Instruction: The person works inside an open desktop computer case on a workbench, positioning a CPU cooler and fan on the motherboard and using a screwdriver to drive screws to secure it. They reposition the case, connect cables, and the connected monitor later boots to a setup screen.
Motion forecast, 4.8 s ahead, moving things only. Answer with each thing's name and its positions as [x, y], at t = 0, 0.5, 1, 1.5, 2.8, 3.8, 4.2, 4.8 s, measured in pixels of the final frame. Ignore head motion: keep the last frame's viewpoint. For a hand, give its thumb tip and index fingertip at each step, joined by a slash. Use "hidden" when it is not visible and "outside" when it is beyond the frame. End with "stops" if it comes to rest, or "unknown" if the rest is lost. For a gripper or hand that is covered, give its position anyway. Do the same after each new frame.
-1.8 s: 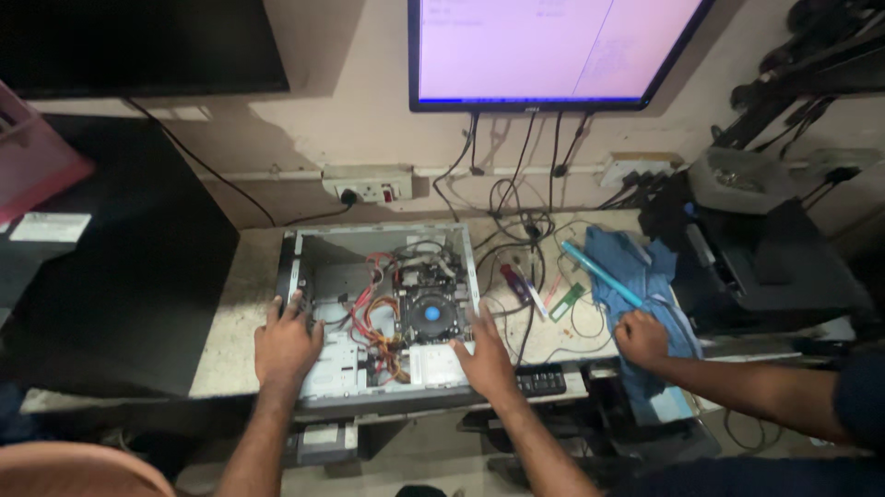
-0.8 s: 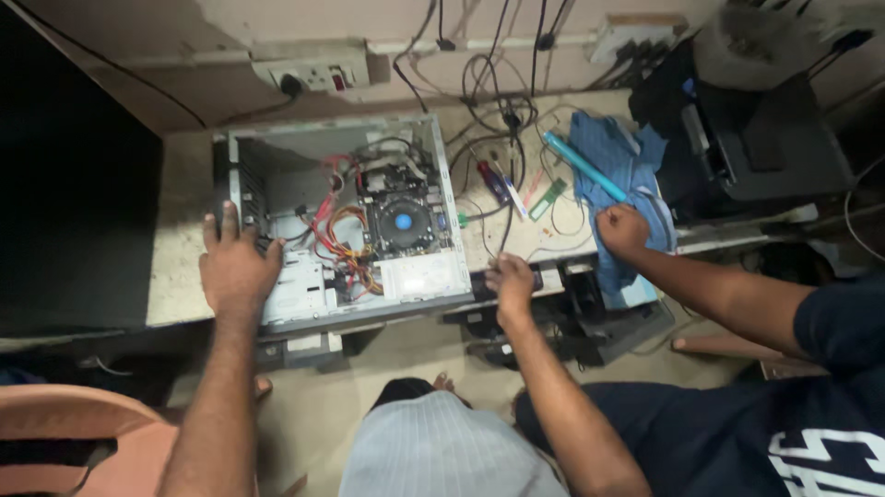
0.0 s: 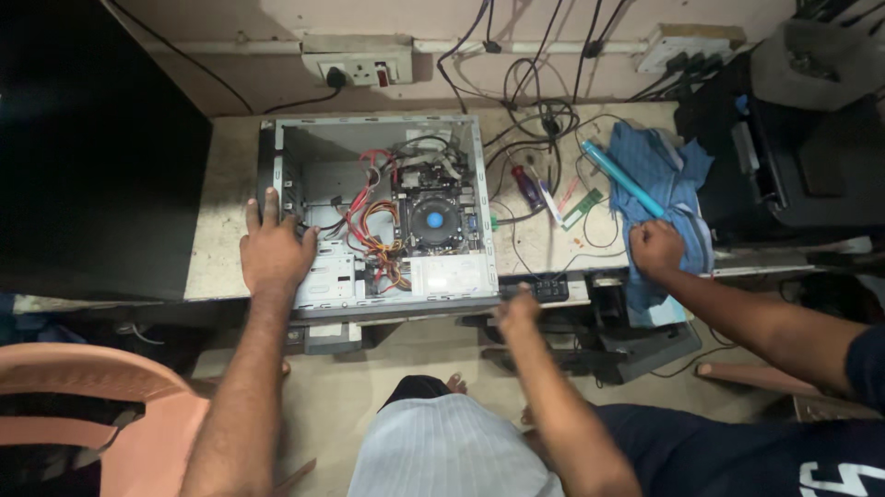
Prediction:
screwdriver with red and blue handle: [521, 178] [521, 178] [521, 178] [521, 178] [539, 195] [343, 252] [333, 252] [328, 247]
left hand: [319, 226]/[300, 210] [320, 227]/[299, 211] [320, 227]/[300, 208] [320, 228]/[301, 208] [322, 245]/[307, 228] [356, 251]/[366, 234] [339, 251]/[351, 229] [328, 246]/[343, 223]
right hand: [518, 269]/[513, 275] [511, 256]/[514, 249] [495, 223]/[477, 226] [487, 202]/[473, 212] [536, 199]/[543, 216] [502, 217]/[479, 220] [492, 207]/[474, 222] [501, 210]/[499, 213]

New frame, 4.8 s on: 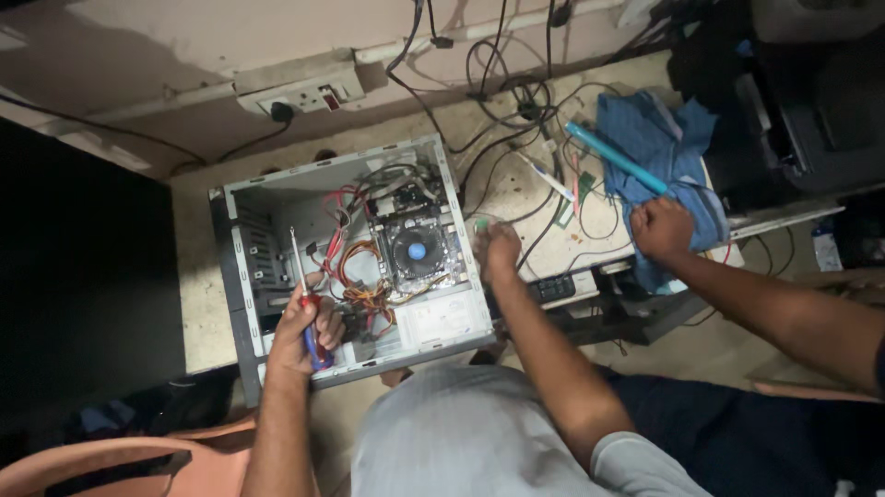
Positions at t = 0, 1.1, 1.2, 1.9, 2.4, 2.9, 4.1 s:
screwdriver with red and blue handle: [310, 306] [311, 311] [309, 308] [406, 308] [567, 284] [558, 303] [549, 285]
black cable with green connector: [481, 226] hidden hidden [501, 226] stops
thin black USB cable: hidden [474, 210] [475, 206] [483, 194] stops
left hand: [308, 308]/[320, 276] [310, 308]/[321, 280] [310, 307]/[322, 278] [405, 292]/[411, 277] [391, 299]/[381, 277] [500, 324]/[459, 283] [490, 305]/[459, 291]
right hand: [489, 213]/[486, 218] [487, 194]/[481, 189] [490, 190]/[484, 182] [463, 344]/[456, 295] [582, 313]/[554, 297] [562, 318]/[554, 291] [547, 291]/[543, 289]

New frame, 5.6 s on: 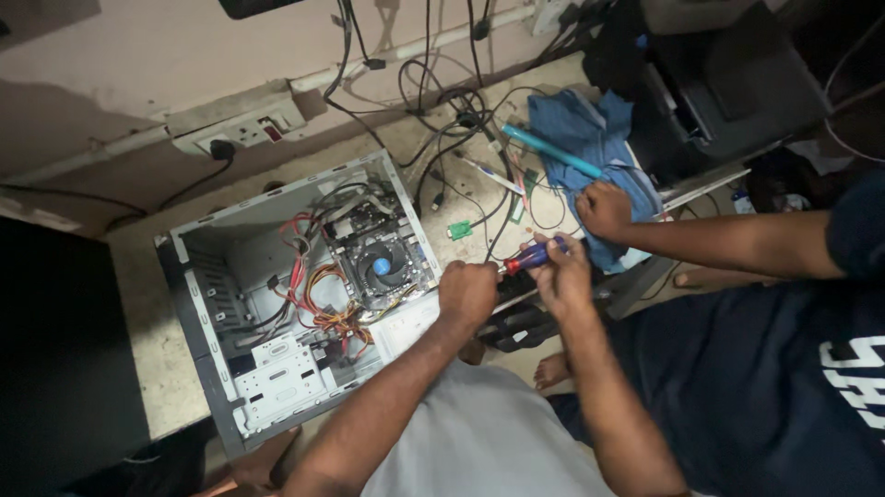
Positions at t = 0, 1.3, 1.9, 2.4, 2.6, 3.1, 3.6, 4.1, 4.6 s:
screwdriver with red and blue handle: [514, 265] [502, 262] [507, 258] [505, 251] [507, 254] [512, 264] [509, 263] [504, 260] [533, 275]
left hand: [495, 281]/[492, 282] [451, 286]/[450, 284] [460, 285]/[456, 282] [460, 288]/[456, 280] [447, 299]/[417, 271] [463, 319]/[400, 303] stops
right hand: [554, 238]/[557, 226] [536, 236]/[537, 221] [545, 227]/[541, 214] [534, 224]/[541, 199] [552, 229]/[547, 211] [554, 243]/[553, 215] [542, 236]/[539, 217] [538, 237]/[544, 220] [524, 243]/[525, 222]

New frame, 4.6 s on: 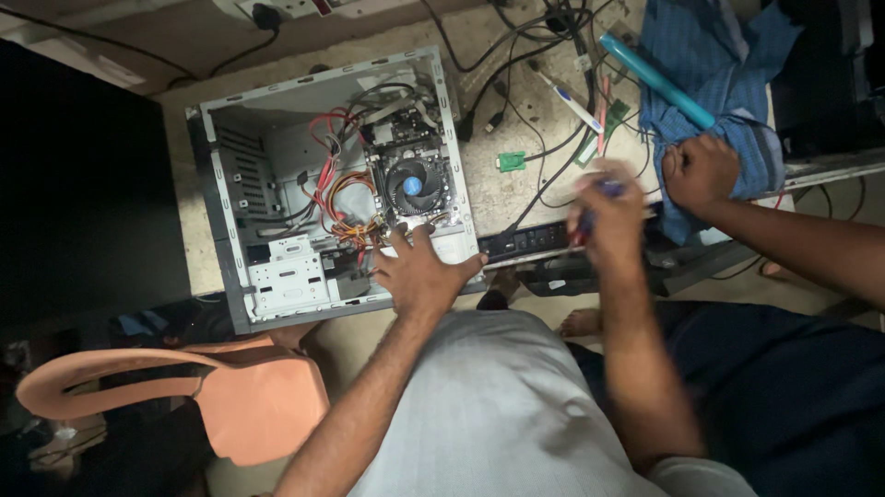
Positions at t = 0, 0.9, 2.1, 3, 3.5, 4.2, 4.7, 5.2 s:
screwdriver with red and blue handle: [581, 232] [508, 232] [514, 231] [513, 229] [511, 255] [509, 229] [521, 209] [545, 203]
right hand: [581, 193]/[591, 168] [483, 234]/[491, 221] [492, 240]/[498, 231] [486, 240]/[497, 233] [483, 233]/[484, 230] [485, 238]/[493, 231] [504, 218]/[506, 210] [523, 195]/[534, 169]

